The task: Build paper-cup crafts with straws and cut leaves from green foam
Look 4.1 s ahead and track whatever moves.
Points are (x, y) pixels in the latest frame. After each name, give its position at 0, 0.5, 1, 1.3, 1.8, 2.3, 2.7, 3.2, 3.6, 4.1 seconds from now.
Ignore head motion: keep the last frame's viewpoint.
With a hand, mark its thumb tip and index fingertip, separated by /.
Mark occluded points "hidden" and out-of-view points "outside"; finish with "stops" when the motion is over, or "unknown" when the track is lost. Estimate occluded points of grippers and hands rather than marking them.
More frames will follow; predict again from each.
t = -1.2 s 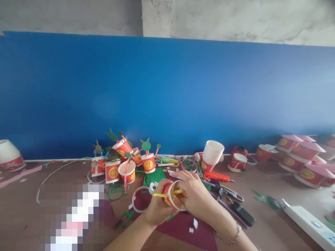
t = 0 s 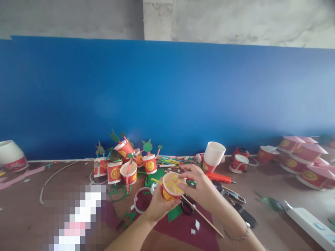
red paper cup with yellow straws: (172, 187) (175, 190) (175, 190) (172, 185) (162, 177) (163, 178) (164, 178) (166, 178) (174, 177) (175, 177)
left hand: (179, 201)/(173, 180) (182, 203)/(178, 180) (181, 202)/(177, 179) (177, 194)/(172, 175) (162, 179)/(158, 170) (165, 182)/(161, 172) (167, 184)/(163, 173) (167, 183)/(164, 172) (162, 178)/(159, 174) (158, 174)/(159, 177)
right hand: (180, 181)/(179, 181) (181, 179)/(181, 183) (182, 179)/(181, 183) (185, 172)/(182, 169) (166, 193)/(165, 199) (167, 199)/(167, 204) (168, 196)/(164, 197) (162, 191)/(164, 177) (168, 188)/(170, 180) (170, 188)/(172, 176)

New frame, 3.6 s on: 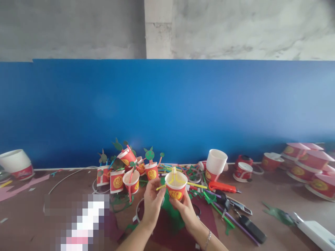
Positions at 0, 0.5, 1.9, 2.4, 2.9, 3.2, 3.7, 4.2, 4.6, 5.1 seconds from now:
red paper cup with yellow straws: (176, 186) (177, 186) (168, 189) (168, 194) (171, 182) (172, 182) (176, 193) (176, 199) (175, 199) (171, 197)
left hand: (165, 186)/(161, 183) (160, 182)/(161, 185) (166, 171)/(167, 176) (168, 172)/(168, 174) (163, 168)/(163, 164) (162, 167)/(163, 168) (169, 175)/(172, 177) (171, 178)/(172, 179) (170, 180)/(172, 179) (169, 177)/(170, 180)
right hand: (170, 197)/(173, 189) (172, 198)/(174, 185) (180, 171)/(178, 179) (171, 175)/(169, 184) (176, 167)/(178, 176) (177, 168)/(181, 177) (175, 174)/(181, 186) (174, 176)/(176, 187) stops

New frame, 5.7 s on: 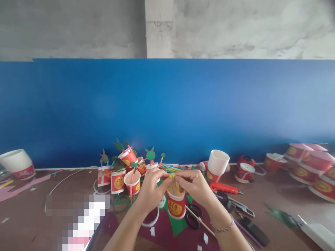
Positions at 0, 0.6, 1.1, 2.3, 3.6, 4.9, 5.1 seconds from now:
red paper cup with yellow straws: (176, 201) (180, 207) (176, 202) (164, 198) (167, 191) (166, 177) (166, 177)
left hand: (171, 178)/(171, 182) (175, 186)/(171, 187) (172, 178)/(170, 180) (172, 181)/(169, 170) (168, 172)/(162, 164) (141, 160)/(135, 154) (140, 160)/(135, 154)
right hand: (175, 177)/(177, 190) (174, 181)/(171, 181) (175, 176)/(174, 178) (175, 180)/(170, 180) (181, 168)/(177, 166) (166, 177)/(170, 165) (165, 176)/(169, 164)

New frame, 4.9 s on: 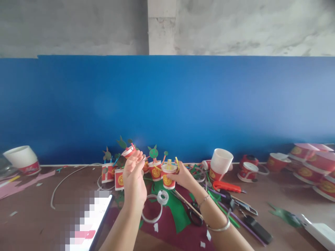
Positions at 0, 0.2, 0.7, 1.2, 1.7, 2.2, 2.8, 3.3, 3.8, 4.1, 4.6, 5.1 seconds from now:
green foam sheet: (178, 211) (178, 211) (178, 211) (178, 208) (177, 206) (201, 193) (191, 200) (155, 175) (188, 224) (179, 219) (180, 238) (182, 250)
large thin white tape ring: (152, 208) (152, 208) (152, 208) (152, 208) (152, 208) (152, 208) (152, 208) (159, 221) (188, 186) (191, 185) stops
green straw: hidden hidden hidden hidden hidden (169, 211) (169, 211) (157, 236) (182, 192) (185, 194) stops
left hand: (145, 158)/(139, 152) (145, 158)/(140, 152) (171, 186)/(180, 183) (176, 192)/(181, 182) (170, 190)/(178, 183) (166, 190)/(176, 182) (171, 188)/(169, 181) (139, 187)/(142, 183) (160, 226)/(170, 218) (159, 229)/(162, 228) (160, 243)/(160, 243) (156, 236)/(157, 239)
right hand: (169, 176)/(173, 163) (168, 175)/(172, 162) (179, 184)/(179, 182) unknown

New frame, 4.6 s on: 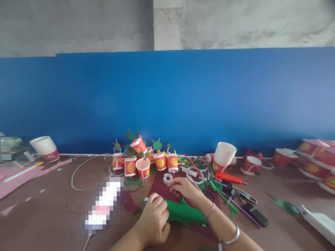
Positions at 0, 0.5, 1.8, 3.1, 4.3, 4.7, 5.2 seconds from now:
green foam sheet: (183, 213) (185, 220) (169, 203) (183, 198) (179, 200) (182, 204) (182, 204)
small white tape roll: (168, 178) (168, 178) (169, 189) (164, 195) (164, 196) (165, 200) (166, 199)
long wooden stick: hidden hidden hidden (227, 228) (221, 199) stops
left hand: (165, 220)/(165, 220) (162, 214)/(163, 216) (156, 200)/(161, 188) (163, 207)/(163, 186) (161, 203)/(165, 187) (162, 206)/(163, 186) (163, 206)/(165, 186)
right hand: (174, 188)/(168, 188) (178, 187)/(175, 189) (170, 193)/(168, 185) (211, 206)/(204, 192) (176, 207)/(173, 186) (177, 220)/(171, 190) (178, 214)/(176, 191)

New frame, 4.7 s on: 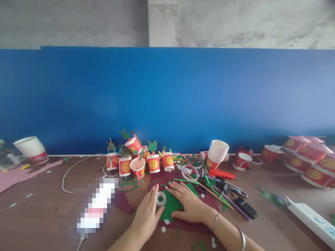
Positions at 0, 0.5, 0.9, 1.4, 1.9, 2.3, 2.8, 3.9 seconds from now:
right hand: (172, 217)/(166, 188) (173, 211)/(171, 189) (173, 211)/(171, 190) (175, 205)/(172, 190) (176, 201)/(174, 194) (181, 190)/(178, 188) (185, 185)/(182, 187) (194, 170)/(189, 171)

